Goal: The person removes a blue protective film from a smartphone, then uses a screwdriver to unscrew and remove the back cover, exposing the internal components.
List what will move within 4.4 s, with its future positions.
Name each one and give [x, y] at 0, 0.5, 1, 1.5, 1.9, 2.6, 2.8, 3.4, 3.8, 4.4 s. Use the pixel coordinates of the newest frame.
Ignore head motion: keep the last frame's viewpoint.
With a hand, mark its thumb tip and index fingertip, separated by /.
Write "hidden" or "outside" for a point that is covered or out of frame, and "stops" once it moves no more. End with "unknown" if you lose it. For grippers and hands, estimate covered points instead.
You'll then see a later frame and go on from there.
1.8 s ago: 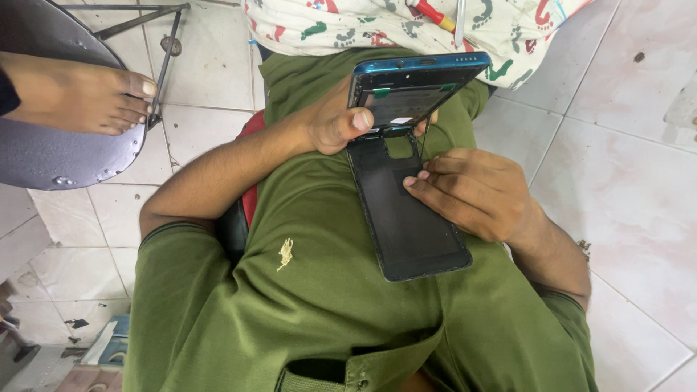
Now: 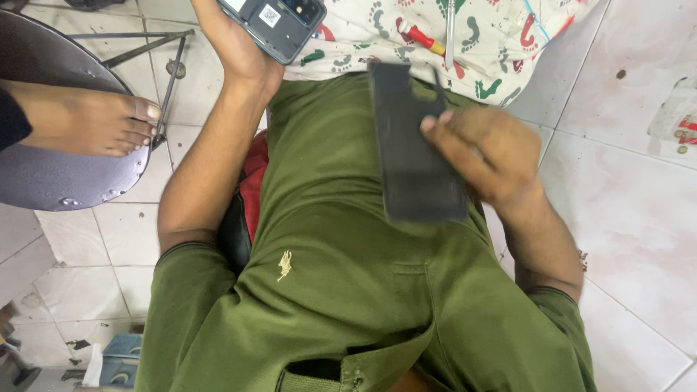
blue smartphone body: [272, 16] outside outside outside outside outside [379, 1] [387, 3] [392, 9] [393, 13]
red and yellow screwdriver: [427, 41] [427, 41] [427, 41] outside [454, 59] [400, 106] [401, 83] [401, 68] [396, 84] [395, 107]

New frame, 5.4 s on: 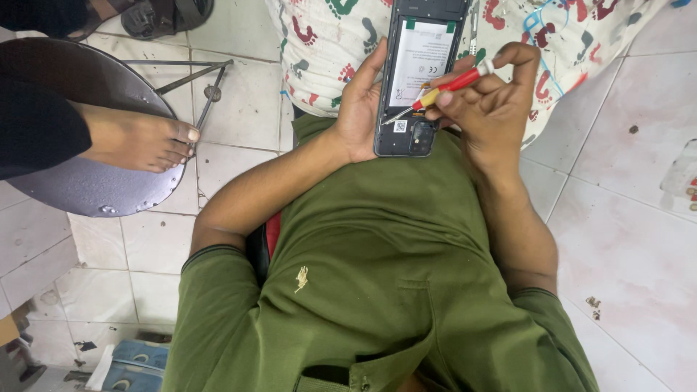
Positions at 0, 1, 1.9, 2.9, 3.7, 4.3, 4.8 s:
blue smartphone body: [420, 74] [410, 68] [409, 69] [406, 65] [409, 61] [412, 66] [408, 68]
red and yellow screwdriver: [449, 88] [421, 139] [424, 118] [404, 145] [401, 123] [433, 87] [419, 126]
left hand: [379, 40]/[451, 57] [368, 36]/[436, 32] [367, 32]/[437, 36] [365, 29]/[436, 27] [367, 26]/[441, 26] [370, 28]/[440, 41] [368, 33]/[436, 35]
right hand: [444, 85]/[501, 54] [399, 145]/[460, 143] [409, 133]/[459, 133] [393, 148]/[432, 152] [391, 140]/[436, 122] [423, 78]/[473, 39] [410, 132]/[460, 124]

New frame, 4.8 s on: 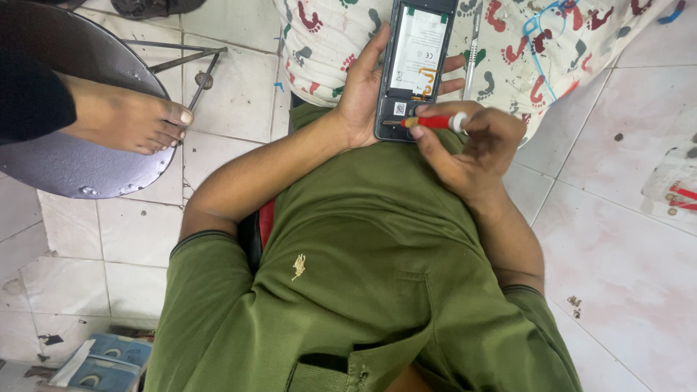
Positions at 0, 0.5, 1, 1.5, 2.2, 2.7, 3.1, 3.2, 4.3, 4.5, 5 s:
red and yellow screwdriver: [428, 122] [412, 135] [412, 138] [410, 130] [411, 133] [431, 80] [448, 105] [445, 109] [425, 131] [425, 139] [423, 143]
left hand: [380, 27]/[445, 35] [376, 26]/[442, 41] [379, 25]/[443, 42] [383, 19]/[448, 36] [385, 26]/[446, 45] [389, 22]/[451, 55] [384, 24]/[453, 37] [385, 22]/[454, 37] [382, 25]/[447, 35] stops
right hand: [417, 128]/[469, 121] [404, 139]/[439, 135] [405, 141]/[446, 132] [405, 133]/[446, 133] [409, 133]/[446, 120] [430, 82]/[475, 53] [448, 110]/[498, 94] [445, 119]/[494, 103] [418, 146]/[460, 134] [417, 143]/[456, 148] [417, 142]/[457, 150]

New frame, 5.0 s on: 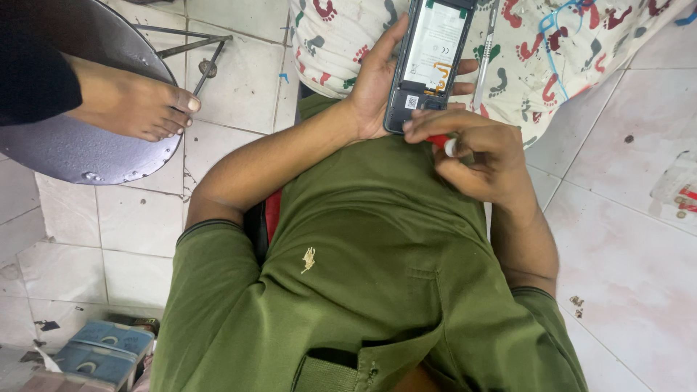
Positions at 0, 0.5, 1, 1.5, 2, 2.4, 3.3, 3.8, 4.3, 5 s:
blue smartphone body: [429, 61] [429, 59] [430, 57] [435, 61] [436, 63] [439, 71] [454, 76] [443, 69] [440, 66] [436, 69]
red and yellow screwdriver: [436, 138] [436, 131] [436, 129] [460, 96] [511, 86] [515, 80] [477, 159] [450, 159] [449, 140] [449, 134]
left hand: [396, 18]/[461, 35] [396, 15]/[461, 31] [396, 17]/[462, 35] [402, 14]/[472, 29] [400, 25]/[452, 23] [444, 87]/[455, 65] [421, 53]/[470, 51] [419, 43]/[467, 47] [415, 36]/[465, 48] [413, 37]/[460, 45]
right hand: [428, 137]/[471, 146] [429, 134]/[476, 127] [433, 131]/[475, 118] [450, 88]/[505, 59] [520, 66]/[576, 57] [527, 51]/[590, 55] [470, 161]/[532, 163] [431, 169]/[492, 172] [433, 149]/[491, 153] [436, 144]/[492, 141]

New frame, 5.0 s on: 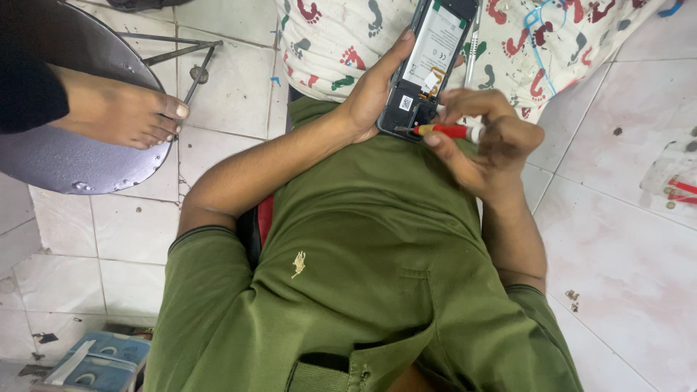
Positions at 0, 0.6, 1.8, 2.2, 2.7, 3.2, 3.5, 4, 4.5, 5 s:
red and yellow screwdriver: [442, 131] [439, 149] [449, 97] [448, 97] [449, 95] [462, 128] [459, 127] [437, 142] [442, 137] [436, 151]
left hand: [404, 34]/[453, 41] [408, 33]/[458, 47] [408, 32]/[460, 48] [406, 37]/[453, 49] [403, 34]/[446, 46] [401, 30]/[453, 37] [399, 31]/[451, 38] [399, 34]/[447, 45] [401, 32]/[450, 43] [414, 41]/[466, 50]
right hand: [429, 141]/[484, 136] [427, 146]/[471, 157] [447, 95]/[493, 66] [444, 91]/[494, 58] [444, 87]/[496, 58] [456, 132]/[518, 122] [452, 132]/[513, 126] [430, 152]/[477, 149] [436, 144]/[486, 144] [425, 165]/[471, 166]

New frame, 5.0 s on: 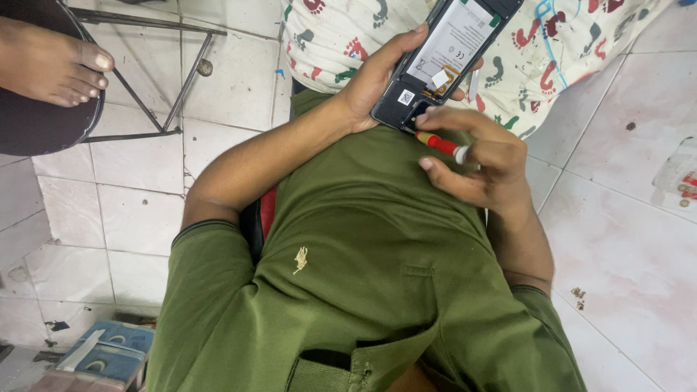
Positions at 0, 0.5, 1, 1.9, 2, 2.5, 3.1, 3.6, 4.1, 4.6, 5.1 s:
blue smartphone body: [444, 59] [457, 64] [434, 59] [433, 58] [434, 58] [438, 61] [430, 56] stops
red and yellow screwdriver: [439, 144] [437, 154] [458, 112] [460, 106] [454, 109] [477, 112] [454, 140] [445, 148] [448, 129] [463, 101] [500, 91]
left hand: [417, 28]/[471, 39] [427, 45]/[476, 63] [407, 26]/[463, 36] [404, 23]/[460, 27] [407, 26]/[462, 30] [409, 23]/[465, 32] [405, 19]/[458, 28] [405, 20]/[456, 29] [405, 21]/[458, 34] stops
right hand: [427, 158]/[475, 159] [426, 160]/[477, 167] [461, 107]/[514, 90] [461, 90]/[513, 80] [461, 87]/[513, 81] [479, 100]/[534, 101] [447, 140]/[500, 148] [431, 146]/[479, 151] [433, 133]/[493, 125] [462, 95]/[513, 77] [498, 86]/[558, 86]

